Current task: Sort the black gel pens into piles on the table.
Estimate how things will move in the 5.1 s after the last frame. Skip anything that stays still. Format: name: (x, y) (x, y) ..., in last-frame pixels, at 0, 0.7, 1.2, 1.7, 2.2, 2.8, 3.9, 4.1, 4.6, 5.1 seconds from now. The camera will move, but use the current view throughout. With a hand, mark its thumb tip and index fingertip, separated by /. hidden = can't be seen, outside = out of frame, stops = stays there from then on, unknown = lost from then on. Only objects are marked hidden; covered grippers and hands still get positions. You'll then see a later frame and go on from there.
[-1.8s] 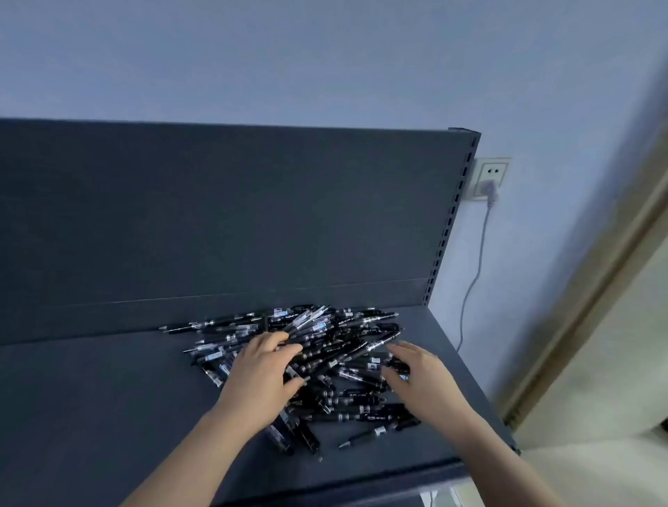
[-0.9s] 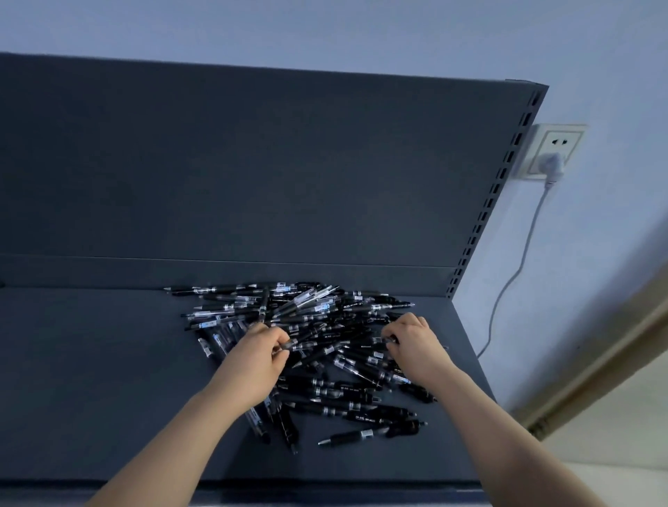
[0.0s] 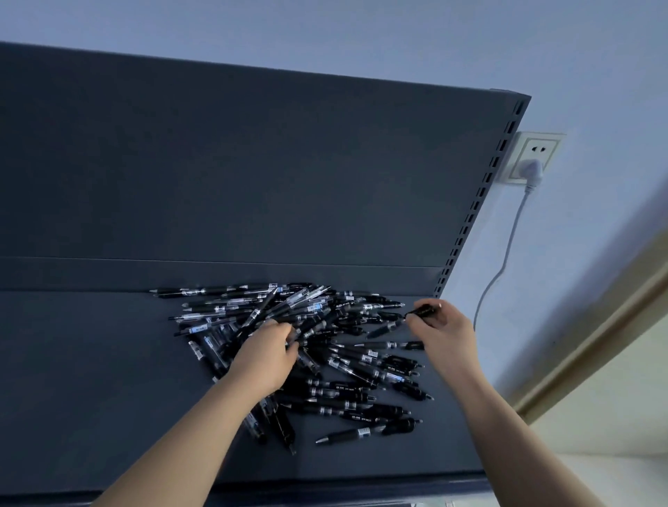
bunch of black gel pens: (261, 313) (222, 312) (211, 305) (133, 317) (7, 330) outside outside outside outside outside
black gel pen: (403, 321) (310, 306) (279, 329) (251, 305) (50, 354) outside outside outside outside outside
black gel pen: hidden hidden (302, 333) (278, 306) (120, 346) (64, 342) (69, 346) (83, 348) (69, 349) (30, 353)
black gel pen: hidden hidden hidden hidden hidden (24, 328) (30, 321) (31, 318) (36, 335) (17, 343)
left hand: (298, 338)/(288, 345) (224, 323)/(210, 338) (216, 332)/(197, 335) (143, 334)/(141, 355) (14, 343)/outside (5, 339)/outside (2, 333)/outside (19, 328)/(16, 322) (22, 337)/(23, 335) outside
right hand: (411, 315)/(412, 309) (325, 314)/(334, 330) (296, 348)/(305, 329) (282, 315)/(289, 321) (118, 339)/(122, 347) (98, 332)/(94, 344) (61, 347)/(81, 331) (87, 336)/(105, 339) (77, 343)/(78, 326) (50, 333)/(36, 323)

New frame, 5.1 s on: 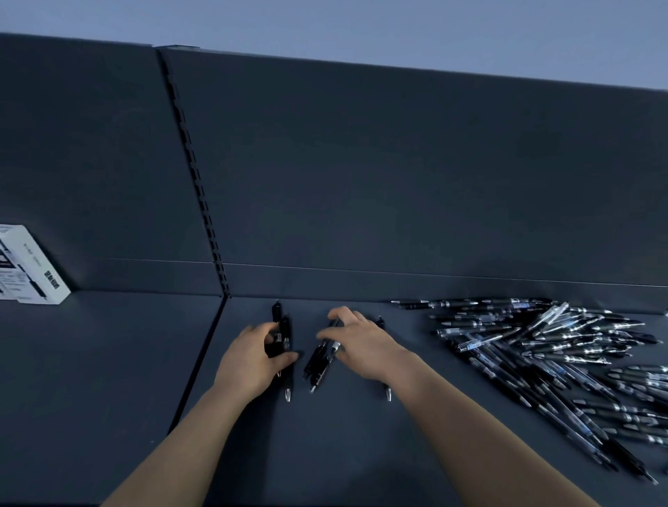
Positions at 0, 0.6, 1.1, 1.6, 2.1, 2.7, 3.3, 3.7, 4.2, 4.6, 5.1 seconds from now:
bunch of black gel pens: (283, 345) (260, 339) (274, 340) (309, 336) (287, 345) (279, 346) (271, 343) stops
black gel pen: (385, 361) (385, 361) (385, 361) (379, 357) (323, 351) (286, 353) (305, 355) (319, 357) hidden hidden hidden
black gel pen: (326, 363) (311, 334) (317, 337) (318, 338) (295, 345) hidden hidden hidden hidden hidden hidden
black gel pen: (318, 353) (311, 324) (323, 327) (311, 336) hidden hidden hidden hidden hidden hidden hidden
bunch of clear-barrel gel pens: hidden hidden hidden hidden hidden hidden hidden hidden hidden (478, 340) (479, 307)
left hand: (298, 350)/(281, 321) (271, 348)/(259, 335) (282, 346)/(272, 332) (330, 335)/(290, 313) (299, 349)/(288, 339) (277, 346)/(269, 332) (340, 333)/(334, 313) (489, 344)/(480, 320) (485, 342)/(478, 333) (477, 338)/(484, 336) (494, 309)/(491, 308)
right hand: (340, 344)/(317, 332) (330, 322)/(324, 321) (317, 340)/(331, 334) (379, 343)/(396, 350) (323, 339)/(333, 346) (297, 353)/(300, 349) (392, 331)/(398, 323) (553, 358)/(550, 346) (601, 338)/(592, 339) (568, 323)/(551, 316) (559, 319)/(546, 323)

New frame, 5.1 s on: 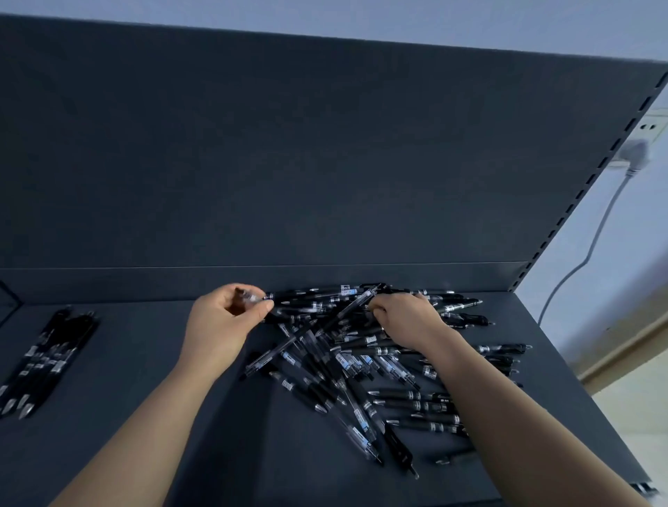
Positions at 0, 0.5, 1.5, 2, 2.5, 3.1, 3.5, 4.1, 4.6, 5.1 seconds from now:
bunch of clear-barrel gel pens: (250, 300) (251, 320) (214, 321) (249, 344) (338, 401) (276, 358) (214, 352) (211, 367) (277, 359) (219, 368)
bunch of clear-barrel gel pens: (369, 303) (382, 296) (372, 298) (381, 302) (447, 306) (429, 348) (323, 332) (309, 326) (369, 323) (327, 330)
left hand: (270, 300)/(266, 300) (276, 326)/(256, 337) (224, 281)/(233, 312) (279, 341)/(270, 350) (345, 432)/(348, 412) (300, 338)/(297, 340) (223, 326)/(235, 338) (223, 343)/(232, 360) (286, 332)/(296, 351) (239, 345)/(242, 348)
right hand: (379, 304)/(372, 309) (392, 298)/(372, 285) (385, 302)/(390, 309) (384, 312)/(395, 319) (420, 314)/(427, 330) (410, 323)/(413, 336) (312, 342)/(331, 352) (291, 354)/(312, 338) (349, 323)/(352, 337) (307, 323)/(312, 338)

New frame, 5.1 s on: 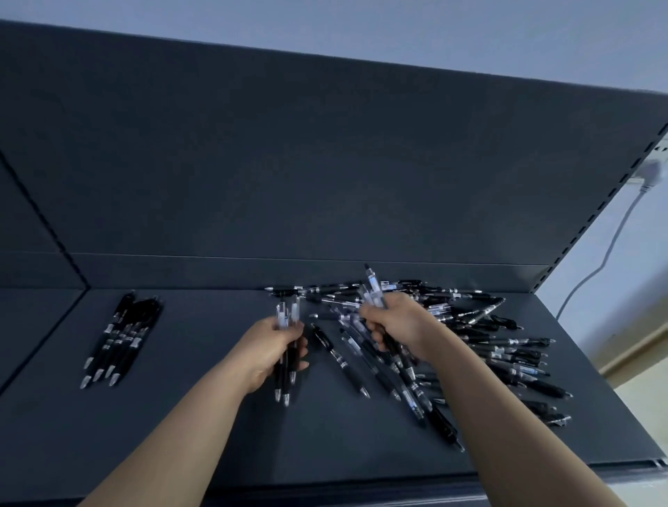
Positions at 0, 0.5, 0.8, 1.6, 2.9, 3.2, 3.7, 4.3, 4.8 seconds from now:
bunch of clear-barrel gel pens: (287, 347) (228, 346) (225, 350) (232, 355) (223, 343) stops
bunch of clear-barrel gel pens: (384, 316) (264, 352) (260, 353) (248, 357) (245, 347) stops
bunch of black gel pens: hidden hidden hidden hidden (407, 305) (431, 315) (423, 312) (425, 317) (408, 320)
bunch of black gel pens: hidden hidden hidden hidden (517, 331) (491, 336) (509, 327) (520, 358) (486, 333)
left hand: (302, 328)/(304, 331) (217, 340)/(217, 330) (211, 351)/(208, 338) (242, 328)/(244, 309) (413, 310)/(398, 316) (428, 330)/(421, 324) (410, 322)/(401, 318) (414, 325)/(392, 334) (403, 317)/(393, 349)
right hand: (364, 310)/(371, 322) (259, 343)/(266, 343) (259, 360)/(275, 358) (346, 332)/(345, 318) (490, 303)/(492, 319) (466, 354)/(471, 353) (484, 330)/(497, 339) (506, 336)/(498, 342) (465, 337)/(474, 335)

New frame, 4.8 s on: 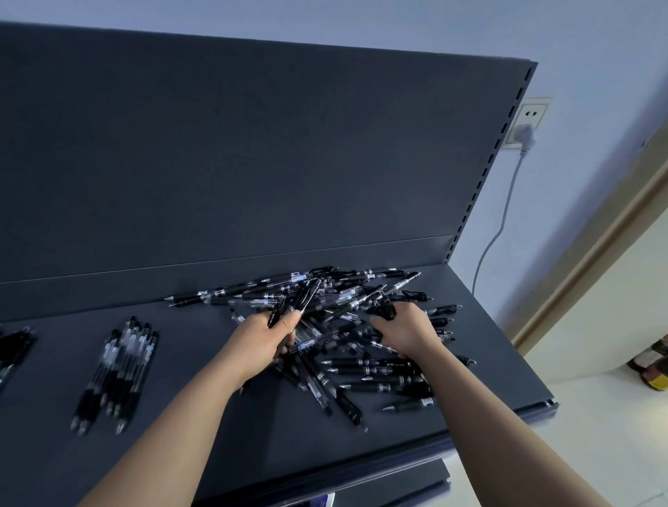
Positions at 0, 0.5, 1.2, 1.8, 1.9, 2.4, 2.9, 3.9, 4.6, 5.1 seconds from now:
bunch of black gel pens: (10, 353) (10, 353) (10, 353) (10, 353) (10, 353) outside outside outside stops
bunch of black gel pens: (289, 310) (226, 333) outside outside outside outside outside outside stops
bunch of black gel pens: (384, 310) (330, 304) (81, 374) (44, 383) (42, 381) (30, 379) (27, 381) (15, 382) stops
bunch of clear-barrel gel pens: hidden hidden hidden hidden hidden hidden hidden hidden (241, 326) (210, 315)
left hand: (298, 307)/(293, 342) (236, 317)/(241, 328) outside outside outside outside outside (209, 334)/(212, 308) (255, 323)/(238, 312) (208, 305)/(208, 306)
right hand: (372, 316)/(384, 313) (314, 294)/(322, 294) (22, 367)/(48, 357) (45, 380)/(29, 385) (39, 374)/(26, 382) (10, 381)/(9, 394) (6, 375)/(10, 394) (256, 329)/(265, 317) (347, 331)/(330, 326) (281, 335)/(286, 339)

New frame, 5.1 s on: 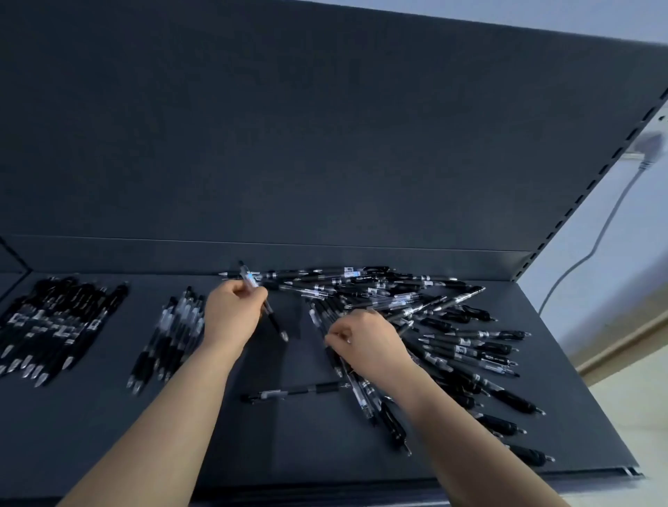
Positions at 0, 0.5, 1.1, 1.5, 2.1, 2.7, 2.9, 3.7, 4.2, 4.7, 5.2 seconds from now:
bunch of clear-barrel gel pens: (261, 299) (276, 356) (265, 312) (291, 321) (346, 364) (281, 318) (272, 309) (318, 332) (322, 330) (303, 303) (271, 304)
bunch of clear-barrel gel pens: (332, 337) (353, 311) (384, 332) (398, 327) (417, 351) (349, 316) (345, 319) (392, 324) (393, 321) (374, 323) (345, 325)
left hand: (260, 289)/(260, 289) (288, 397)/(278, 380) (286, 329)/(287, 325) (312, 306)/(312, 333) (349, 396)/(349, 382) (292, 333)/(281, 335) (281, 316)/(273, 322) (324, 344)/(319, 329) (327, 334)/(314, 330) (307, 313)/(296, 324) (280, 305)/(285, 313)
right hand: (329, 333)/(333, 337) (354, 313)/(359, 327) (386, 342)/(380, 314) (395, 337)/(423, 350) (412, 354)/(413, 367) (335, 341)/(356, 337) (332, 353)/(344, 338) (381, 347)/(383, 341) (382, 343)/(388, 343) (368, 343)/(375, 344) (351, 342)/(368, 341)

